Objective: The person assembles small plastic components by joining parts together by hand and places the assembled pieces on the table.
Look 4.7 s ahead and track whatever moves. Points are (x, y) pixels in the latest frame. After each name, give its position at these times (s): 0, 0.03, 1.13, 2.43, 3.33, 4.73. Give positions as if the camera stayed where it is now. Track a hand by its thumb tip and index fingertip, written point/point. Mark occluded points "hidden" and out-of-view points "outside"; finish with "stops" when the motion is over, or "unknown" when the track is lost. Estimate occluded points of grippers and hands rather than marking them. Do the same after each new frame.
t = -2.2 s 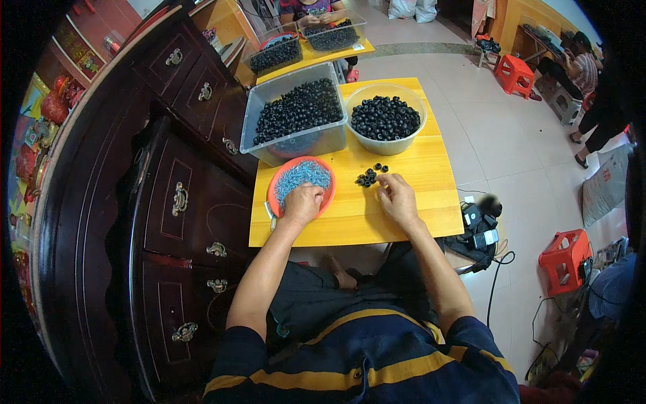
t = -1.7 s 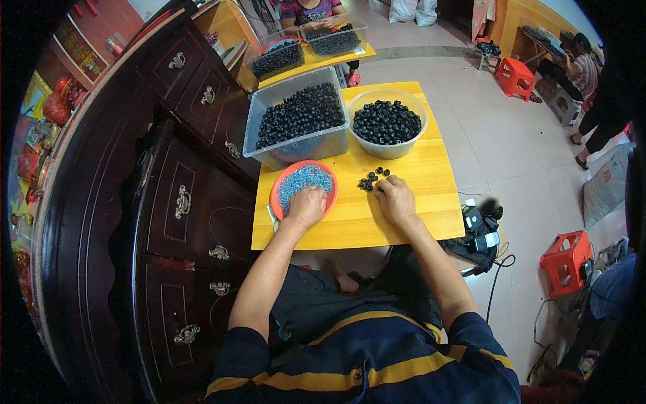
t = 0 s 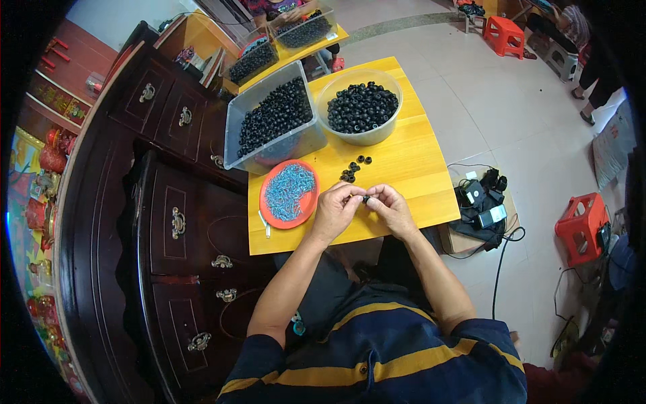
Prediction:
round black plastic cap: (365, 199) (366, 199) (366, 205) (356, 222) (346, 237) (344, 237)
small black plastic insert: hidden hidden (344, 179) (334, 224) (340, 237) (340, 238)
left hand: (358, 197)/(362, 192) (358, 197)/(362, 193) (344, 186)/(342, 175) (337, 227)/(337, 219) (335, 239)/(336, 237) (339, 245)/(336, 232)
right hand: (368, 200)/(366, 194) (368, 201)/(366, 195) (369, 204)/(362, 201) (361, 220)/(353, 216) (351, 235)/(347, 229) (350, 234)/(347, 231)

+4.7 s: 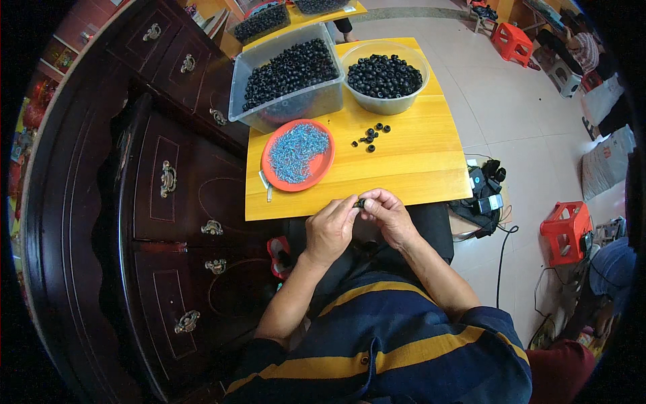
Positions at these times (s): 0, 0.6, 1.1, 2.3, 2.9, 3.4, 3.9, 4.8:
round black plastic cap: (360, 203) (362, 202) (362, 202) (364, 221) (366, 230) (365, 244) (364, 241) (356, 209)
small black plastic insert: (356, 204) (358, 204) (358, 204) (361, 221) (363, 230) (362, 244) (361, 241) hidden
left hand: (355, 211)/(354, 197) (356, 212)/(356, 200) (355, 211)/(354, 202) (364, 234)/(369, 211) (369, 239)/(369, 222) (370, 251)/(370, 233) (369, 250)/(368, 229) (355, 220)/(353, 212)
right hand: (367, 201)/(362, 197) (368, 200)/(365, 197) (368, 200)/(366, 196) (371, 215)/(372, 209) (372, 223)/(372, 217) (370, 240)/(376, 230) (370, 237)/(379, 230) (364, 208)/(354, 204)

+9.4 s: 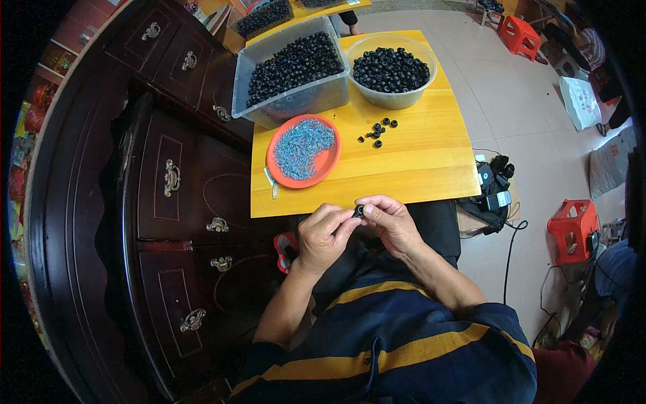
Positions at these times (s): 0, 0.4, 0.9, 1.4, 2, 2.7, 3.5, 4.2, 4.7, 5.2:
round black plastic cap: (359, 210) (360, 215) (364, 232) (360, 235) (357, 218) (359, 231) (360, 230) (360, 222) (357, 208) (355, 198)
small black plastic insert: (356, 212) (357, 216) (361, 232) (358, 235) (355, 219) (357, 231) hidden hidden hidden hidden
left hand: (356, 220)/(351, 212) (357, 225)/(352, 212) (367, 246)/(370, 220) (367, 245)/(363, 223) (357, 230)/(350, 211) (365, 244)/(359, 217) (364, 235)/(361, 218) (360, 229)/(358, 210) (355, 216)/(354, 198) (355, 206)/(353, 190)
right hand: (368, 208)/(360, 202) (367, 210)/(360, 205) (369, 225)/(370, 215) (366, 227)/(370, 223) (364, 214)/(364, 212) (364, 221)/(367, 219) (365, 222)/(371, 220) (365, 217)/(370, 213) (361, 207)/(368, 205) (360, 194)/(367, 194)

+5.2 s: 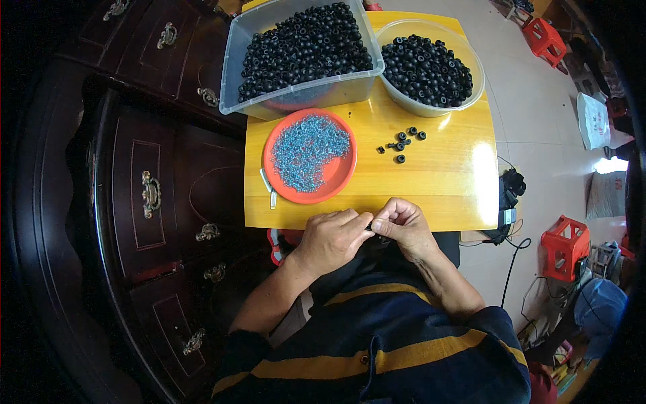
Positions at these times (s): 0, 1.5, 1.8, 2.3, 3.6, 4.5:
left hand: (369, 235)/(369, 218) (337, 253)/(335, 245) (317, 184)/(315, 177) (318, 168)/(316, 164) (333, 185)/(332, 181) (391, 176)/(392, 171)
right hand: (375, 222)/(383, 222) (393, 153)/(397, 144) (394, 148)/(400, 143) (396, 148)/(402, 144) (398, 151)/(400, 140) (399, 174)/(398, 164)

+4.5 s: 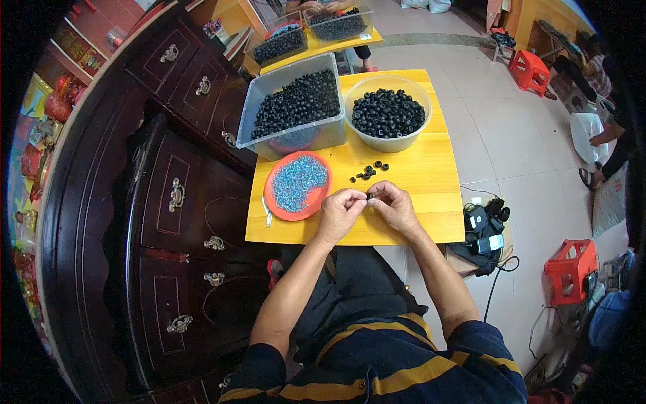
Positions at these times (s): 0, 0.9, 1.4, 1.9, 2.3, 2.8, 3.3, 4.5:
round black plastic cap: (369, 196) (374, 200) (371, 199) (374, 195) (377, 191) (375, 194) (364, 212) (343, 229)
small black plastic insert: (352, 180) (352, 180) (352, 180) (352, 180) (353, 183) (352, 204) (355, 214) (340, 230)
left hand: (362, 202)/(363, 198) (367, 200)/(369, 198) (366, 198)/(368, 197) (358, 194)/(354, 179) (354, 187)/(349, 177) (353, 206)/(353, 202) (353, 218)/(354, 209) (344, 241)/(341, 222)
right hand: (370, 201)/(370, 193) (370, 206)/(371, 198) (371, 206)/(370, 198) (374, 200)/(372, 191) (376, 196)/(374, 188) (379, 194)/(374, 188) (367, 213)/(363, 206) (350, 225)/(349, 222)

